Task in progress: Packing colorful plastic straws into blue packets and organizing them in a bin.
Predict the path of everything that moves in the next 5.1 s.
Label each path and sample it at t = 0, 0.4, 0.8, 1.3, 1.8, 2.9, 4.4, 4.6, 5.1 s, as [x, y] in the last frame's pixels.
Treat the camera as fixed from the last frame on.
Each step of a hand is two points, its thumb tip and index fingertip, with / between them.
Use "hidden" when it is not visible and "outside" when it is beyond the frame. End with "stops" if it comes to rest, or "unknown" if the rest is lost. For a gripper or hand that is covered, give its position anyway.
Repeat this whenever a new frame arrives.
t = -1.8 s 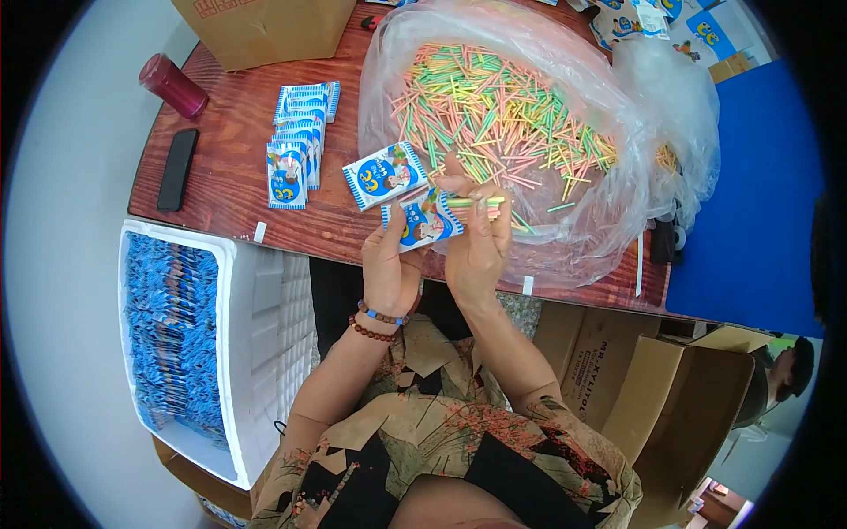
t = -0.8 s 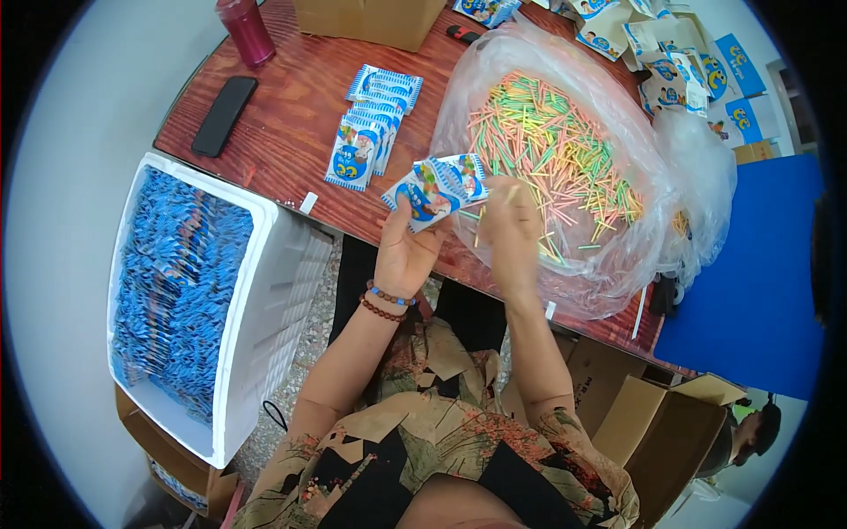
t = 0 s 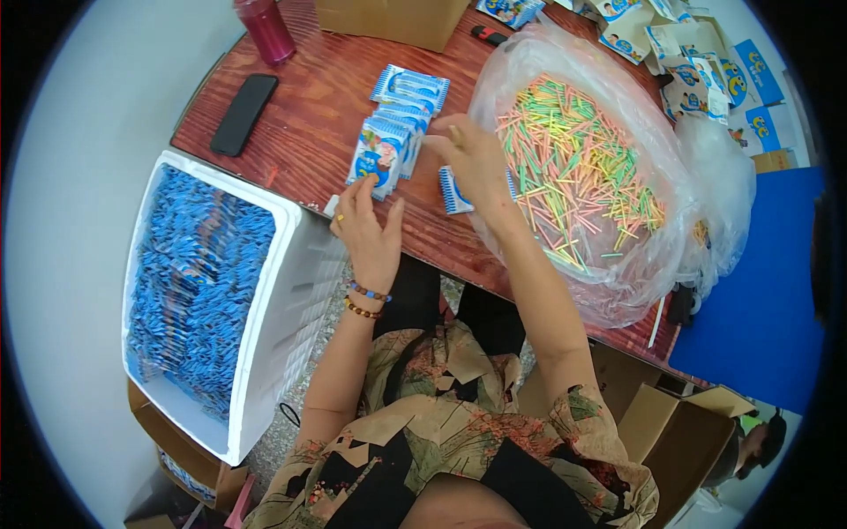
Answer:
blue and white packet: [459, 189] [474, 185] [472, 179] [476, 177] [490, 198] [496, 232] [490, 242] stops
left hand: [398, 205]/[373, 178] [399, 203]/[378, 177] [462, 185]/[441, 147] [454, 174]/[442, 159] [484, 186]/[486, 179] [473, 211]/[486, 213] [477, 225]/[489, 222] stops
right hand: [433, 146]/[443, 138] [495, 177]/[504, 162] [498, 168]/[507, 168] [504, 161]/[503, 156] [513, 197]/[511, 190] [529, 258]/[529, 235] [627, 215]/[627, 203] [629, 213]/[632, 203] [606, 215]/[609, 202]

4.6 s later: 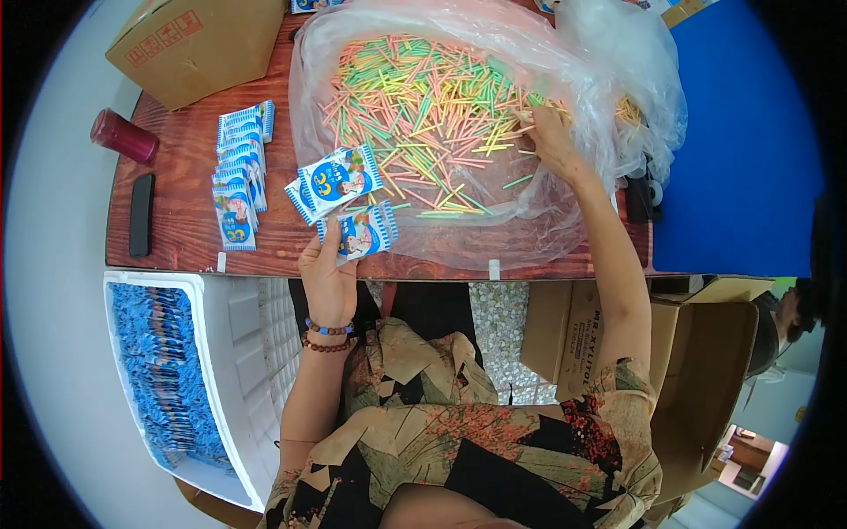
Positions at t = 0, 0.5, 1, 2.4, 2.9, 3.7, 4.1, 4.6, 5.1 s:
blue and white packet: [360, 231] [354, 231] [356, 231] [356, 222] [354, 223] [314, 211] [303, 211] [273, 220] [242, 213]
bunch of colorful straws: hidden [505, 139] [498, 143] [407, 195] [390, 206] hidden hidden hidden hidden
left hand: [329, 225]/[343, 216] [325, 227]/[341, 221] [328, 225]/[342, 217] [323, 223]/[344, 215] [323, 221]/[344, 211] [292, 213]/[309, 192] [282, 229]/[288, 214] [235, 272]/[212, 266] [264, 242]/[231, 231]
right hand: [527, 127]/[526, 114] [488, 142]/[486, 127] [482, 149]/[478, 135] [423, 181]/[399, 161] [381, 201]/[371, 180] [354, 195]/[344, 182] [318, 205]/[312, 199] [282, 216]/[287, 212] [295, 160]/[303, 156]

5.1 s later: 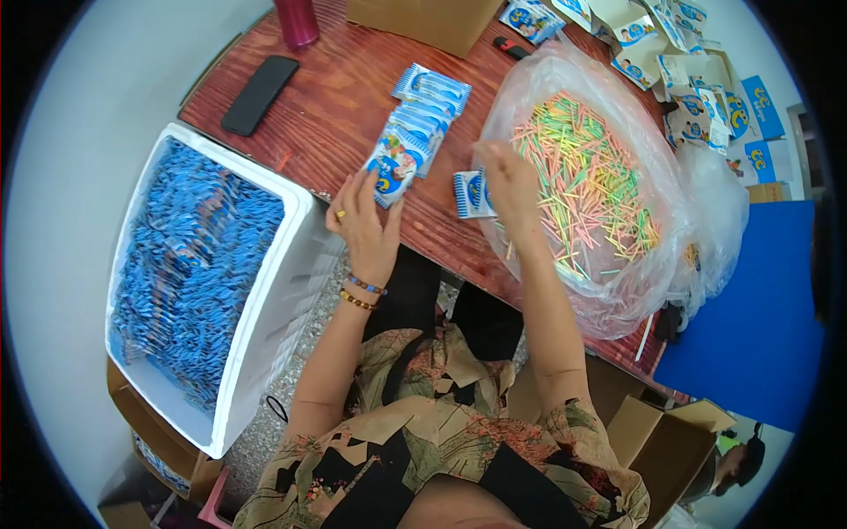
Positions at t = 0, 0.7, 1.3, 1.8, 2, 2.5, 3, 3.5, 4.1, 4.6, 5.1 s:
blue and white packet: [396, 164] [385, 174] stops
blue and white packet: [482, 193] [499, 190] [507, 192] [499, 223] [501, 232] [500, 245] [489, 248] [491, 242] [522, 241] [507, 242] [494, 251]
left hand: [398, 203]/[376, 173] [392, 186]/[364, 163] [500, 192]/[493, 167] [490, 215]/[494, 206] [491, 221]/[494, 214] [483, 223]/[495, 227] [475, 230]/[485, 232] [482, 227]/[490, 233] [506, 223]/[511, 227] [489, 235]/[495, 240] [480, 234]/[489, 231]
right hand: [477, 155]/[479, 154] [524, 182]/[527, 182] [536, 185]/[529, 177] [524, 223]/[520, 221] [527, 230]/[523, 229] [526, 269]/[527, 261] [553, 215]/[573, 194] [543, 208]/[559, 203] [559, 206]/[568, 188] [573, 218]/[574, 206] [570, 182]/[575, 176]

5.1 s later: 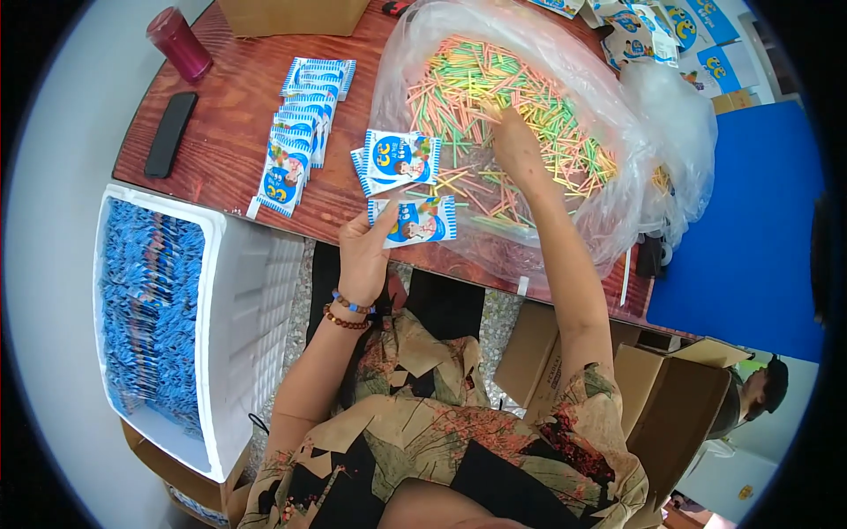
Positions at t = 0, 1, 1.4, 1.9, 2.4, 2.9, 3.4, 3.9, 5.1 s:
blue and white packet: [413, 221] [410, 219] [409, 219] [406, 220] [404, 213] [421, 204] [419, 210] [419, 215] [406, 180]
bunch of colorful straws: [499, 115] [513, 132] [493, 157] [479, 153] [478, 168] [499, 185] [496, 199] [491, 206] hidden
left hand: [389, 208]/[401, 201] [389, 207]/[399, 201] [387, 206]/[396, 199] [385, 207]/[394, 198] [380, 203]/[391, 196] [395, 193]/[414, 192] [392, 200]/[413, 202] [394, 202]/[415, 204] [379, 180]/[403, 163]
right hand: [495, 127]/[501, 120] [510, 132]/[508, 121] [477, 163]/[479, 149] [473, 157]/[468, 144] [470, 171]/[468, 164] [521, 175]/[527, 172] [507, 187]/[513, 187] [505, 197]/[513, 194] [561, 185]/[540, 159]

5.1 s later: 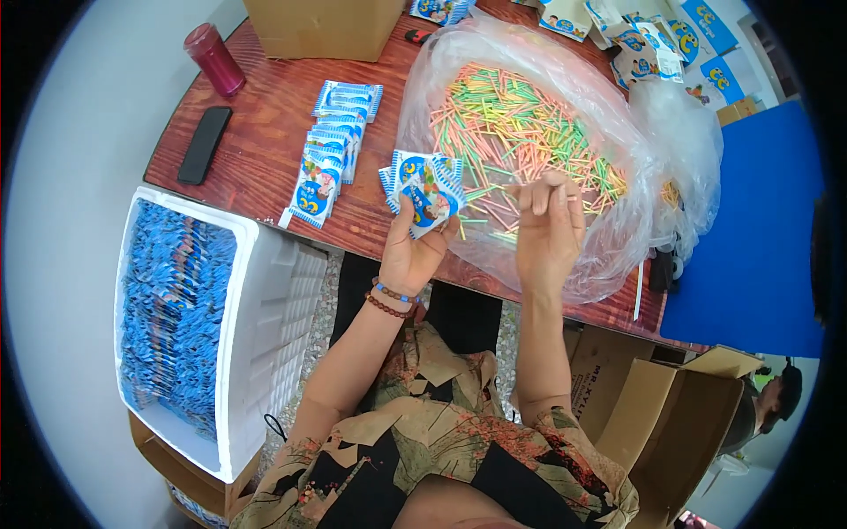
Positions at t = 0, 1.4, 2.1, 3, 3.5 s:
blue and white packet: [429, 197] [309, 194] stops
blue and white packet: [427, 168] [429, 174] [424, 167] [433, 218] [428, 223]
left hand: [404, 196]/[426, 183] [319, 222]/[296, 205] [387, 194]/[370, 173] [421, 213]/[424, 204] [405, 213]/[418, 211]
right hand: [568, 198]/[548, 175] [452, 173]/[458, 165] [461, 149]/[457, 152] [456, 216]/[456, 215] [491, 227]/[487, 214]

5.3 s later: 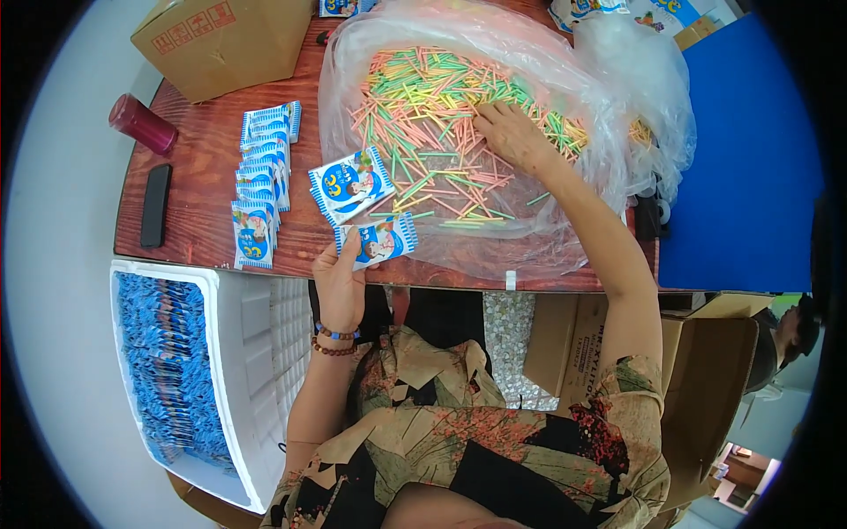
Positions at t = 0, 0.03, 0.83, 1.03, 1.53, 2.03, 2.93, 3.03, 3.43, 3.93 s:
blue and white packet: [377, 241] [378, 239] [375, 240] [375, 240] [375, 240] [374, 240] [372, 238] [373, 239] [374, 238] [405, 220]
bunch of mostly pink straws: hidden hidden [494, 165] [491, 166] [507, 153] [512, 163] [507, 168] [506, 169] [502, 179] [484, 176]
left hand: [350, 235]/[363, 229] [351, 235]/[363, 228] [350, 235]/[360, 226] [350, 236]/[360, 226] [351, 237]/[359, 228] [347, 234]/[360, 229] [348, 234]/[360, 227] [347, 234]/[359, 227] [348, 233]/[360, 225] [372, 217]/[389, 215]
right hand: [491, 135]/[483, 125] [490, 134]/[483, 124] [507, 175]/[498, 142] [498, 176]/[492, 149] [500, 157]/[499, 143] [498, 164]/[497, 154] [501, 163]/[494, 153] [504, 160]/[498, 152] [489, 178]/[490, 171] [499, 158]/[483, 141]

